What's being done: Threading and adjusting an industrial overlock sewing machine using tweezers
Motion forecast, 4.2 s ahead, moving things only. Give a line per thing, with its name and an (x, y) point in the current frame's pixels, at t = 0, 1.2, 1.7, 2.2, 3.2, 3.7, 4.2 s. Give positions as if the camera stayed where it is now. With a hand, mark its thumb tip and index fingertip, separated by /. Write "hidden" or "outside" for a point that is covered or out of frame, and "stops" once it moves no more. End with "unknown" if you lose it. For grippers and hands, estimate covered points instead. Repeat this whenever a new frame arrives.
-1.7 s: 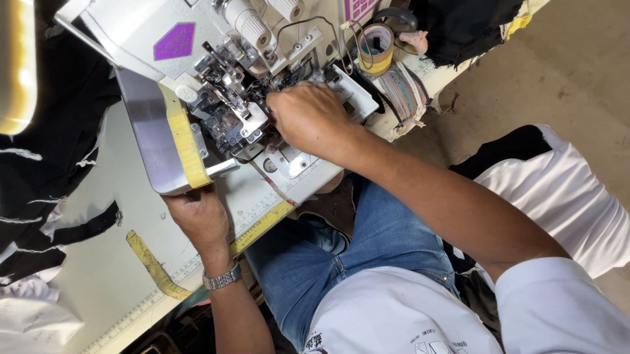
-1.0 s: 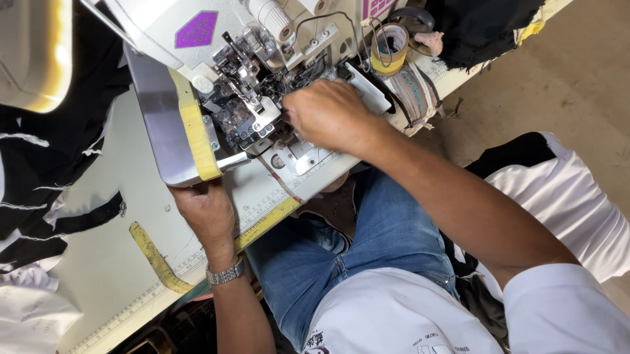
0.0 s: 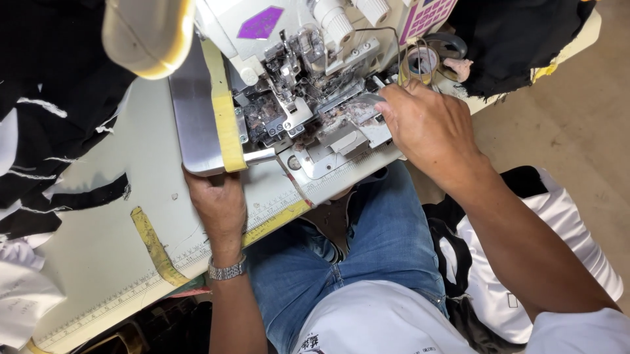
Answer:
silver metal tweezers: (372, 100) (332, 119) (329, 126) (312, 128) (355, 96) (324, 85) (329, 98)
right hand: (384, 108)/(387, 105) (342, 123)/(341, 119) (339, 126)/(339, 124) (323, 131)/(326, 129) (362, 111)/(360, 95) (335, 91)/(331, 88) (341, 105)/(337, 97)

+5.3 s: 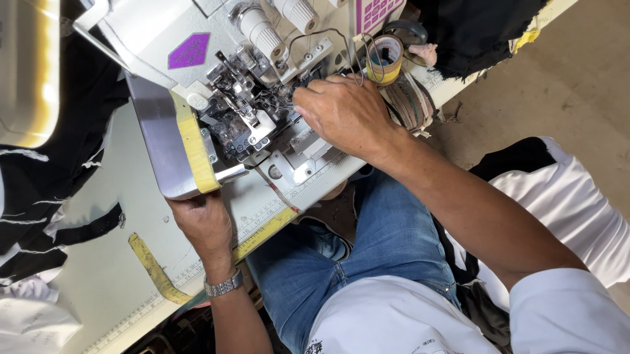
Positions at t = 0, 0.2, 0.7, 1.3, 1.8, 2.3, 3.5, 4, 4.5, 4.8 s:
silver metal tweezers: (292, 99) (287, 98) (289, 98) (288, 96) (311, 106) (292, 100) (319, 135) (222, 127) (231, 118) (228, 122)
hinged metal cloth plate with yellow tape: (171, 133) (171, 133) (172, 131) (172, 130) (171, 128) (172, 127) (173, 120) (159, 127) (160, 128) (152, 131)
left hand: (222, 186)/(186, 168) (222, 188)/(185, 170) (218, 190)/(178, 170) (218, 189)/(178, 170) (216, 186)/(176, 168) (215, 188)/(178, 168) (208, 185)/(165, 170) (201, 184)/(151, 176) (201, 185)/(155, 175) (188, 187)/(143, 177)
right hand: (302, 105)/(302, 108) (297, 104)/(297, 106) (304, 108)/(305, 110) (300, 104)/(299, 104) (318, 116)/(321, 111) (304, 105)/(305, 106) (325, 144)/(332, 129) (224, 122)/(250, 130) (236, 118)/(258, 119) (245, 130)/(253, 128)

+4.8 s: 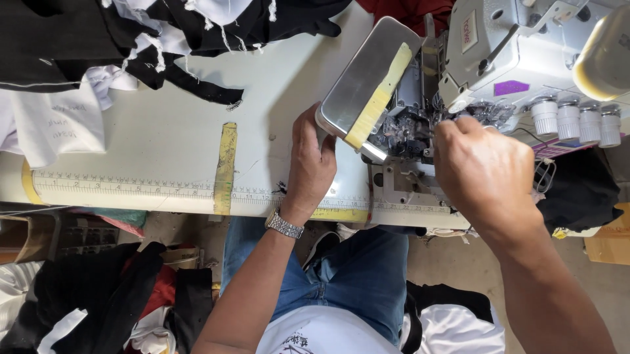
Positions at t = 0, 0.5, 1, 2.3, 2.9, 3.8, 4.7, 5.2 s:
silver metal tweezers: (431, 129) (398, 114) (398, 107) (401, 118) (404, 117) (400, 110) (404, 107) (400, 110)
right hand: (440, 144)/(443, 148) (413, 123)/(408, 124) (383, 108)/(388, 102) (391, 123)/(392, 127) (390, 118)/(392, 120) (394, 107)/(396, 108) (395, 107)/(398, 108) (396, 117)/(399, 119)

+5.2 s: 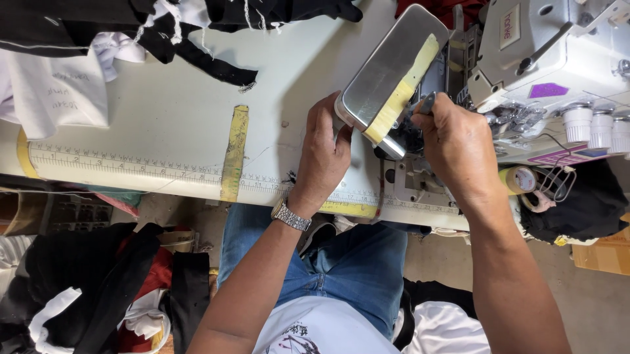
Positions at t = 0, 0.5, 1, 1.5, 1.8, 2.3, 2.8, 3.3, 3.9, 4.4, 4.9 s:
silver metal tweezers: (423, 107) (427, 108) (442, 117) (443, 118) (435, 121) (442, 120) (444, 120) (434, 120) (441, 114) (429, 108) (461, 186)
right hand: (418, 114)/(422, 116) (416, 112)/(421, 115) (434, 113)/(439, 115) (435, 111)/(440, 114) (428, 114)/(431, 118) (432, 112)/(434, 115) (439, 114)/(442, 117) (436, 119)/(425, 125) (432, 112)/(433, 118) (427, 108)/(429, 113) (451, 180)/(450, 175)

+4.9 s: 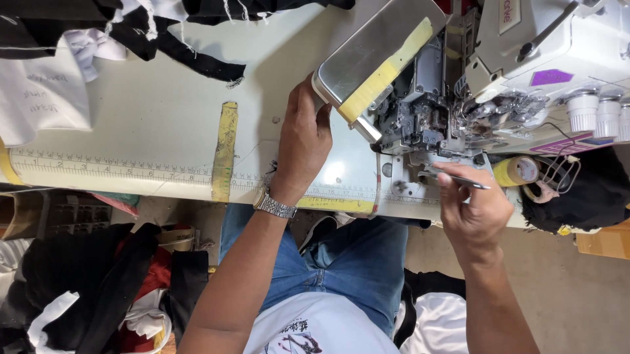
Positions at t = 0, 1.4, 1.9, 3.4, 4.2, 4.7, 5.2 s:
silver metal tweezers: (456, 178) (431, 112) (450, 118) (425, 102) (419, 107) (415, 92) (436, 97)
right hand: (445, 173)/(444, 167) (421, 105)/(426, 108) (447, 110)/(450, 108) (418, 97)/(429, 110) (403, 105)/(425, 117) (396, 97)/(421, 111) (410, 101)/(433, 111)

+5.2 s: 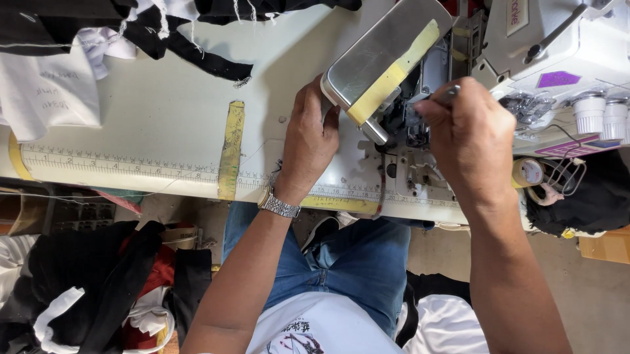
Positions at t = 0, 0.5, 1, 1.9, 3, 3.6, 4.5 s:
silver metal tweezers: (441, 97) (421, 105) (510, 135) (492, 142) (462, 136) (454, 140) (479, 119)
right hand: (415, 101)/(438, 112) (414, 106)/(424, 105) (494, 123)/(495, 125) (485, 132)/(480, 131) (468, 132)/(456, 136) (467, 133)/(453, 137) (468, 115)/(469, 120)

